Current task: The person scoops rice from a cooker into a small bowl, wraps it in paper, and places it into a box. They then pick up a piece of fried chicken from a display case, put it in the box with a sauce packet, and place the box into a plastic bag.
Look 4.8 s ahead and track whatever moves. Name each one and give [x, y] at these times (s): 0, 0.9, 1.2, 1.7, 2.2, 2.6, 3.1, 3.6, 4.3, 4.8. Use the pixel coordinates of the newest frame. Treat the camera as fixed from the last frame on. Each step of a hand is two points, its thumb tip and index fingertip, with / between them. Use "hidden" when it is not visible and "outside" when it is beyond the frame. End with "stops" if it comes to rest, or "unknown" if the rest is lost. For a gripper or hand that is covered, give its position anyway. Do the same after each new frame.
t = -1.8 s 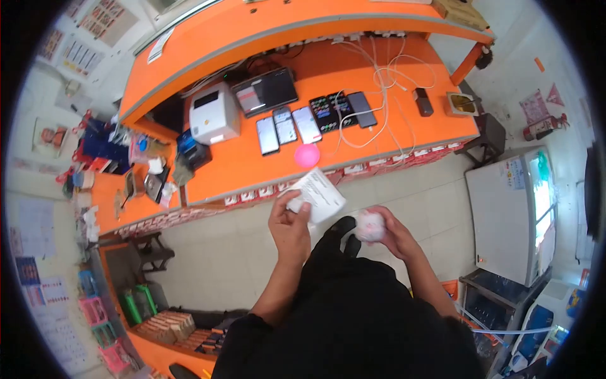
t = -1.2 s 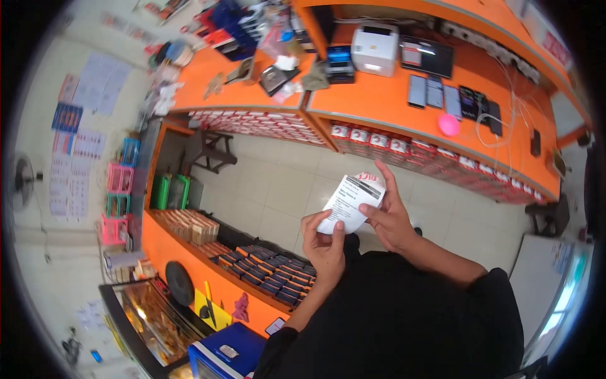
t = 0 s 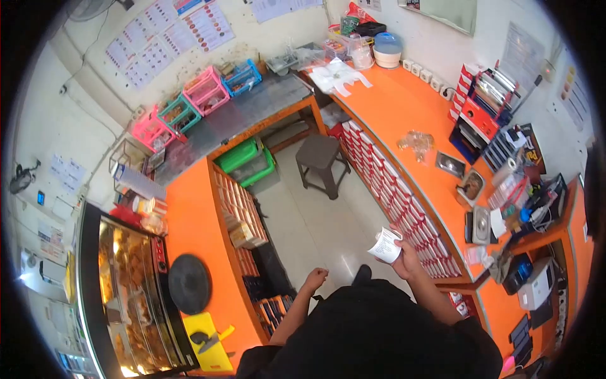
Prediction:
white paper receipt: [384, 247] [382, 110] [386, 128] [419, 178] [446, 139] [392, 66] hidden hidden hidden hidden
paper-wrapped rice ball: [393, 237] [393, 148] hidden hidden hidden hidden hidden hidden hidden hidden
red and white takeaway box: [468, 74] [468, 74] [468, 74] [478, 68] [471, 63] [401, 75] [289, 89] [231, 109] [204, 89] [208, 94]
left hand: [329, 269]/[328, 271] [333, 109]/[333, 109] [363, 69]/[363, 71] [470, 66]/[466, 70] [459, 56]/[452, 56] [383, 80]/[382, 75] [302, 107]/[277, 96] [224, 108]/[226, 113] [200, 97]/[201, 96] [201, 100]/[202, 104]
right hand: [397, 241]/[390, 225] [398, 144]/[405, 150] [397, 183]/[395, 186] [422, 238]/[418, 239] [452, 205]/[446, 206] [424, 126]/[418, 129] [305, 101]/[302, 106] [238, 114]/[237, 119] [209, 86]/[207, 89] [217, 92]/[214, 97]

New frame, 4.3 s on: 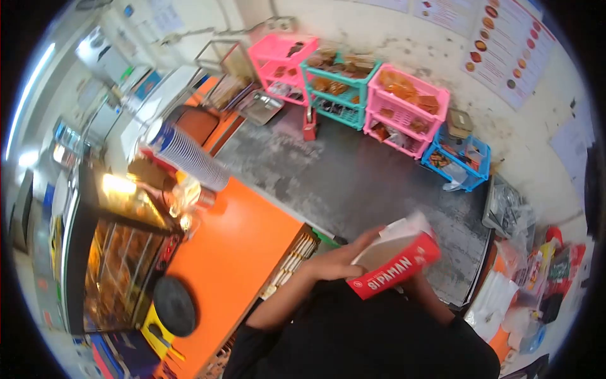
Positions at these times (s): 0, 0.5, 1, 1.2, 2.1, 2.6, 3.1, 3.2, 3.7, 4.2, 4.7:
white paper receipt: hidden hidden [422, 199] [389, 202] [404, 204] [394, 207] hidden hidden hidden [387, 209] [387, 209]
paper-wrapped rice ball: hidden hidden [430, 192] [390, 193] hidden hidden hidden hidden hidden hidden hidden
red and white takeaway box: [395, 258] [399, 195] [388, 190] [383, 193] [384, 178] [371, 186] [370, 193] stops
left hand: [367, 276]/[379, 232] [377, 205]/[374, 191] [369, 184]/[370, 179] [370, 189]/[372, 180] [375, 192]/[381, 177] [377, 204]/[378, 196] [378, 209]/[380, 203] [378, 210]/[380, 205] [371, 224]/[403, 197] [342, 232]/[435, 193] [337, 216]/[345, 211]
right hand: [412, 238]/[405, 222] [415, 192]/[403, 185] [425, 197]/[428, 188] [391, 198]/[388, 189] [408, 200]/[409, 194] [400, 210]/[401, 205] [385, 205]/[390, 198] [391, 207]/[395, 202] [393, 228]/[394, 222] [418, 230]/[420, 225] [462, 188]/[465, 193]

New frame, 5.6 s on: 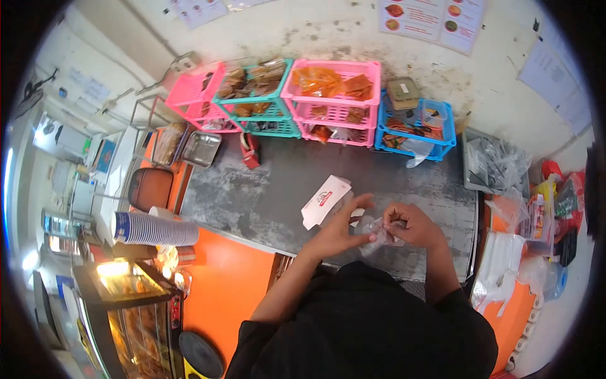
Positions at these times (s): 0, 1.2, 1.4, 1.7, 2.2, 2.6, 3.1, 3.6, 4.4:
clear plastic glove: [377, 233] outside outside outside outside outside outside outside outside
left hand: [372, 233]/[368, 202] outside outside outside outside outside outside outside outside/[153, 378]
right hand: [387, 227]/[390, 224] outside outside outside outside outside outside outside [218, 376]/[220, 369]

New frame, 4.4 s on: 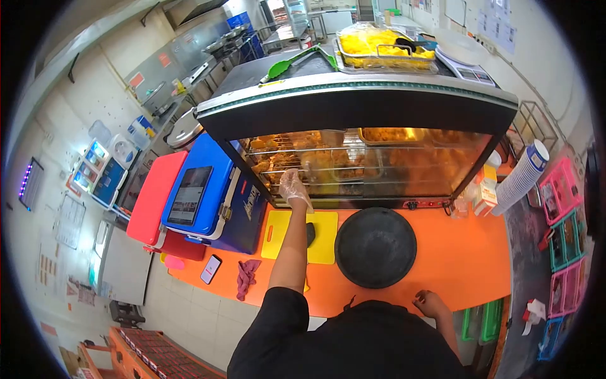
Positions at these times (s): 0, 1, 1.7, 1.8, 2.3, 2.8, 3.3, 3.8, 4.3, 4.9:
clear plastic glove: [294, 188] [280, 191] [296, 173] [305, 173] [287, 167] [280, 172] [269, 193] [256, 245] [382, 275] [510, 335]
piece of fried chicken: hidden [292, 166] [296, 159] [303, 159] [288, 157] [285, 160] [276, 170] [248, 214] [405, 250] [519, 339]
sliding glass door of the display case: [352, 163] [352, 163] [352, 153] [349, 145] [344, 136] [341, 149] [314, 164] [286, 171] hidden hidden
left hand: [296, 170]/[294, 170] [281, 168]/[289, 165] [300, 157]/[289, 157] [308, 156]/[299, 154] [297, 165]/[293, 153] [292, 159]/[286, 155] [271, 181]/[264, 172] [241, 228]/[243, 216] [396, 255]/[401, 244] [520, 335]/[520, 336]
right hand: [414, 302]/[419, 298] [387, 240]/[387, 230] [341, 187]/[344, 164] [342, 186]/[345, 162] [339, 186]/[341, 160] [322, 193]/[324, 165] [299, 192]/[294, 168] [296, 203]/[290, 185] [439, 348]/[442, 347] outside

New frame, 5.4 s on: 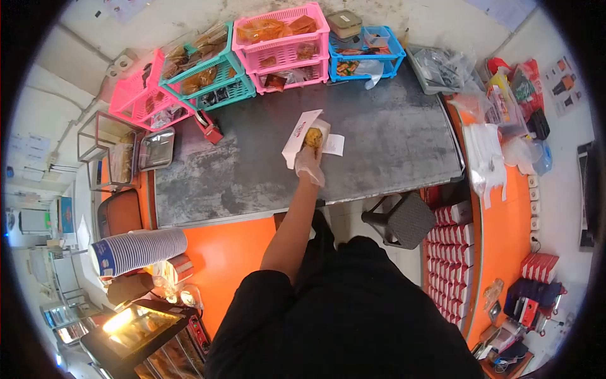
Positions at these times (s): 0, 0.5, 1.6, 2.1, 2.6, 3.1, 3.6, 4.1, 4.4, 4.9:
clear plastic glove: [309, 165] [313, 150] [299, 211] [270, 246] [230, 330] [212, 348] [221, 349] [215, 353] stops
left hand: [313, 146]/[315, 144] [320, 135]/[308, 134] [291, 179]/[313, 180] [242, 272]/[258, 255] [227, 339]/[226, 344] [216, 352]/[210, 358] [221, 329]/[217, 336] [213, 327]/[212, 340] [241, 278]/[235, 274] [299, 157]/[281, 135]
right hand: [405, 287]/[403, 287] [407, 237]/[406, 238] [326, 178]/[333, 179] [295, 198]/[304, 197] [253, 282]/[265, 278] [257, 275]/[265, 274] [262, 266]/[268, 268] [303, 250]/[305, 255] [342, 221]/[344, 227] [394, 198]/[394, 200]

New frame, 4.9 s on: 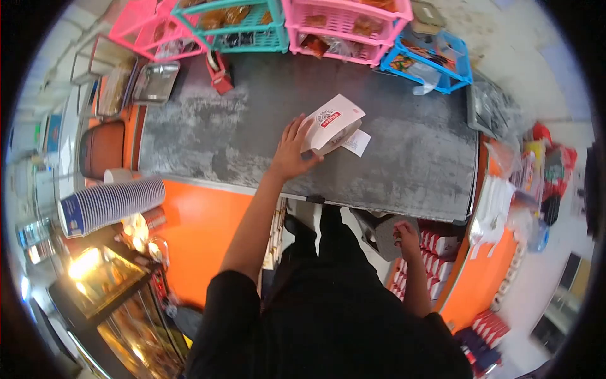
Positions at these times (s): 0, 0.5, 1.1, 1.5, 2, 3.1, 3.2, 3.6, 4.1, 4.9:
red and white takeaway box: [331, 125] [323, 118] [320, 112] [333, 126] [333, 126] [333, 126] [333, 126] [333, 126] [333, 126] [334, 122]
left hand: [317, 151]/[304, 118] [292, 99]/[293, 108] [290, 92]/[280, 90] outside outside [312, 221]/[311, 214] [301, 238]/[296, 233] [300, 236]/[300, 238] [322, 190]/[323, 186] [325, 149]/[327, 159]
right hand: [397, 225]/[396, 226] [363, 153]/[359, 139] [351, 152]/[353, 140] [351, 155]/[356, 141] [353, 154]/[357, 139] [355, 154]/[364, 134] [354, 152]/[365, 133] [351, 150]/[362, 134] [355, 153]/[360, 138] [352, 166]/[359, 151]

